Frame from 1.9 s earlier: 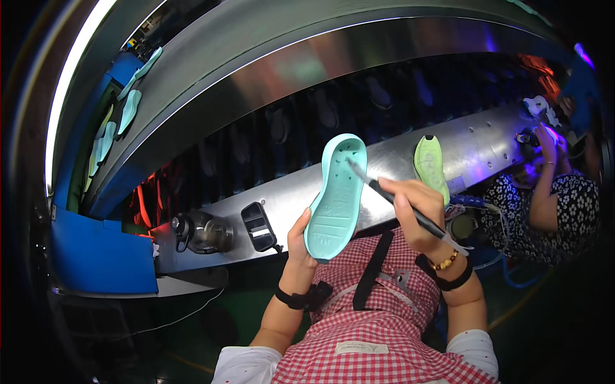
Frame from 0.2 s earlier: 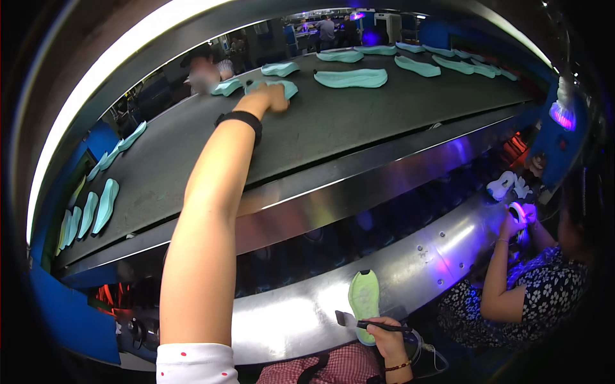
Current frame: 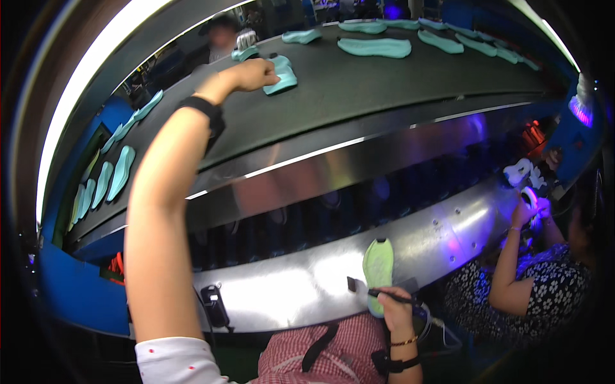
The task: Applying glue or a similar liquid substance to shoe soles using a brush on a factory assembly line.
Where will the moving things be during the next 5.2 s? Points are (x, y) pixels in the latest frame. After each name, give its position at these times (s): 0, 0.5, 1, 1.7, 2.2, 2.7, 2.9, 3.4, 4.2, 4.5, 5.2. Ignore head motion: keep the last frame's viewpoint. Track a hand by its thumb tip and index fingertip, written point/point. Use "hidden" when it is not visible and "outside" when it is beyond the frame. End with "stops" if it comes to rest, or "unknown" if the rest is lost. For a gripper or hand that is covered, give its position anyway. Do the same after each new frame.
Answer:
black-handled glue brush with tube: (381, 293) (384, 293) (319, 309) (296, 335) (285, 347) (297, 337) (293, 347) (294, 350) (305, 358) (308, 359) (295, 367)
turquoise shoe sole: (279, 75) (167, 221) (289, 316) (269, 317) (254, 318) (227, 307) (220, 311) (267, 299) (271, 329) (258, 328) (254, 317)
left hand: (278, 82)/(268, 82) (146, 258)/(160, 246) (251, 302)/(295, 297) (238, 299)/(276, 294) (219, 303)/(262, 300) (187, 305)/(227, 285) (181, 306)/(222, 289) (235, 310)/(265, 298) (241, 324)/(269, 318) (226, 323)/(256, 322) (215, 300)/(256, 292)
right hand: (379, 298)/(381, 289) (384, 295)/(385, 287) (318, 310)/(317, 301) (292, 343)/(288, 334) (282, 355)/(272, 345) (296, 344)/(289, 332) (294, 355)/(284, 346) (289, 359)/(282, 347) (309, 367)/(296, 360) (306, 367)/(297, 358) (291, 370)/(282, 361)

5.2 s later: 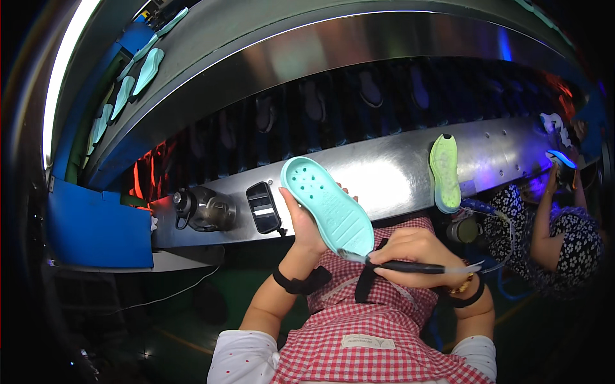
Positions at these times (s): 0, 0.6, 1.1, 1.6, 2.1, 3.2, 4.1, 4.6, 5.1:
black-handled glue brush with tube: (392, 264) (399, 256) (402, 226) (394, 224) (393, 231) (426, 229) (399, 186) (416, 166) (392, 173)
turquoise shoe sole: (329, 208) (315, 195) (318, 183) (350, 160) (353, 149) (365, 206) (375, 183) (357, 180) (352, 176)
left hand: (279, 190)/(333, 175) (250, 193)/(313, 158) (246, 181)/(315, 143) (306, 183)/(332, 150) (300, 174)/(328, 146) (348, 198)/(362, 193) (355, 185)/(367, 175) (330, 177)/(351, 165) (334, 175)/(350, 161)
right hand: (385, 270)/(379, 258) (390, 269)/(382, 255) (406, 233)/(398, 220) (392, 233)/(386, 216) (389, 243)/(381, 227) (421, 242)/(411, 231) (383, 190)/(383, 195) (411, 159)/(405, 161) (383, 174)/(381, 163)

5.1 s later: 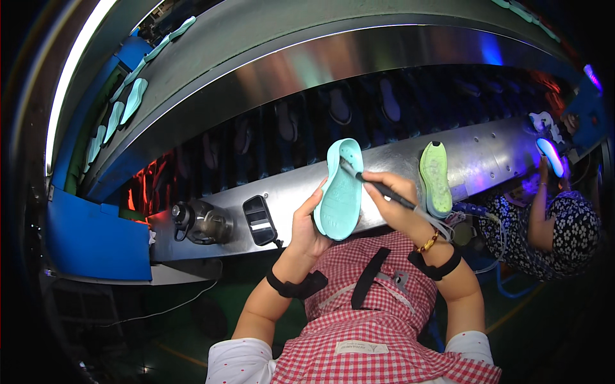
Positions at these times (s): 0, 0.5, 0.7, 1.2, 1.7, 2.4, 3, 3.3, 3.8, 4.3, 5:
black-handled glue brush with tube: (377, 186) (439, 193) (430, 195) (436, 196) (421, 202) (425, 209) (423, 203) (423, 203) (411, 201) (415, 204) (415, 225)
turquoise shoe sole: (339, 190) (229, 115) (152, 67) (156, 82) stops
turquoise shoe sole: hidden outside outside outside outside outside outside outside outside (243, 77) (362, 230)
left hand: (321, 190)/(337, 175) (207, 135)/(244, 103) (141, 103)/(160, 71) (448, 343)/(454, 338) outside (330, 16)/(332, 6) outside outside outside (208, 120)/(210, 106) (324, 210)/(365, 205)
right hand: (368, 187)/(366, 177) (456, 191)/(445, 181) (442, 193)/(433, 187) (446, 193)/(438, 189) (429, 201)/(423, 196) (428, 208)/(422, 202) (418, 207)/(420, 196) (418, 205)/(419, 195) (406, 202)/(406, 192) (407, 204)/(409, 198) (408, 230)/(408, 219)

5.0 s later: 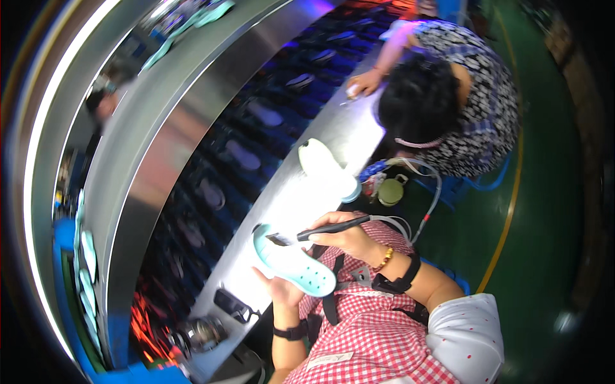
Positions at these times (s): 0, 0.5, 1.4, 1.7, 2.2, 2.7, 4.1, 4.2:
black-handled glue brush with tube: (317, 230) (295, 238) (282, 262) (275, 256) (284, 259) (285, 260) (314, 278) (309, 274)
turquoise shoe sole: (292, 262) (295, 265) (280, 274) (270, 277) (264, 271) (268, 271) (236, 282) (235, 281)
left hand: (250, 269)/(280, 242) (256, 269)/(286, 243) (243, 279)/(258, 252) (231, 281)/(250, 254) (228, 285)/(240, 254) (229, 277)/(246, 248) (206, 305)/(226, 261) (206, 306)/(226, 262)
right hand: (314, 239)/(309, 230) (294, 239)/(289, 234) (279, 271)/(272, 264) (267, 270)/(260, 263) (278, 279)/(270, 275) (281, 276)/(273, 269) (314, 279)/(299, 275) (316, 280)/(301, 276)

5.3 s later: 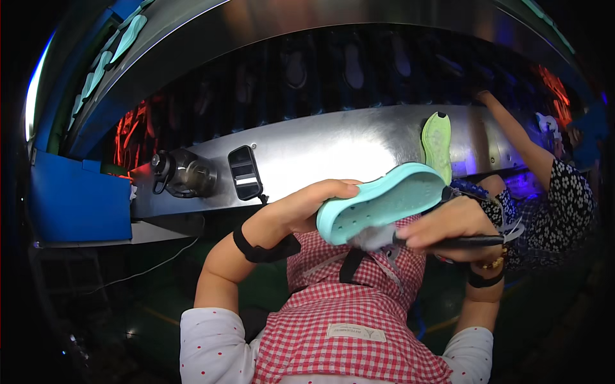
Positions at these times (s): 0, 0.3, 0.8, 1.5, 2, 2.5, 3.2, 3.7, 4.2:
black-handled glue brush with tube: (423, 239) (424, 216) (401, 202) (387, 239) (396, 204) (386, 215) (400, 223) (414, 235) (401, 213)
turquoise shoe sole: (381, 203) (368, 195) (341, 191) (322, 166) (317, 147) (339, 130) (367, 131) (377, 194) (363, 173)
left hand: (362, 192)/(378, 195) (326, 179)/(352, 184) (296, 151)/(360, 152) (260, 144)/(326, 120) (252, 129)/(322, 104) (290, 147)/(339, 124) (314, 134)/(352, 122) (360, 180)/(373, 181) (341, 165)/(360, 160)
right hand: (418, 256)/(408, 247) (422, 228)/(419, 213) (391, 206)/(389, 191) (377, 251)/(371, 236) (399, 215)/(394, 197) (379, 226)/(374, 210) (392, 242)/(386, 227) (410, 241)/(393, 238) (398, 225)/(385, 212)

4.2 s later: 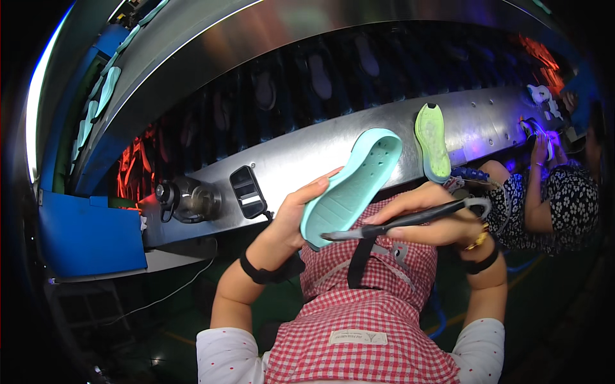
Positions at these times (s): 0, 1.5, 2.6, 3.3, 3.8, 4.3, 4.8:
black-handled glue brush with tube: (394, 224) (369, 173) (437, 177) (420, 191) (430, 183) (443, 167) (446, 159)
turquoise shoe sole: (352, 188) (339, 175) (132, 55) stops
left hand: (331, 183)/(350, 172) (321, 176)/(336, 160) (145, 69)/(158, 54) (362, 199)/(357, 202) (311, 144)/(312, 144) outside outside
right hand: (392, 235)/(377, 225) (365, 176)/(364, 166) (452, 172)/(443, 171) (413, 203)/(426, 192) (423, 192)/(434, 189) (438, 173)/(447, 162) (441, 166)/(450, 154)

